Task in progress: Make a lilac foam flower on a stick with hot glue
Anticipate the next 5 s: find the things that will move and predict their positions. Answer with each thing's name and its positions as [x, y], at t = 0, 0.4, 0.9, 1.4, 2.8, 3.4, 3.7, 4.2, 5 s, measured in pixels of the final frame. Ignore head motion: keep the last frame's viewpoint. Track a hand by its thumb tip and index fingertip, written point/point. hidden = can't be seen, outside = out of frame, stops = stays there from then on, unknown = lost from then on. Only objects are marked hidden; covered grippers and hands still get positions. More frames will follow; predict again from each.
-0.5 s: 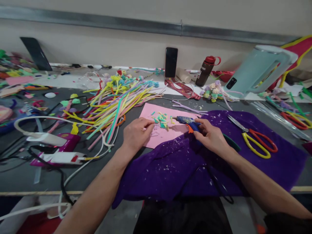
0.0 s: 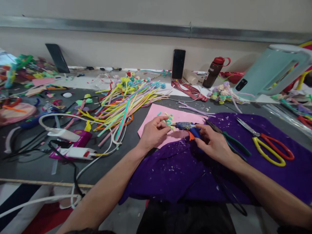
blue hot glue gun: [190, 128] [188, 130] [187, 131] [203, 122] [201, 124] [203, 127] stops
left hand: [171, 128]/[169, 120] [165, 129]/[169, 123] [168, 130]/[170, 128] [160, 125]/[162, 124] [156, 125]/[159, 120] [158, 124]/[159, 122] [152, 155]/[150, 150] [134, 145]/[132, 144] [142, 179]/[144, 171]
right hand: [197, 139]/[195, 127] [196, 140]/[194, 128] [195, 141]/[193, 129] [208, 133]/[207, 122] [205, 132]/[205, 123] [176, 158]/[170, 151] [171, 159]/[167, 152] [173, 159]/[167, 150] [178, 153]/[171, 146]

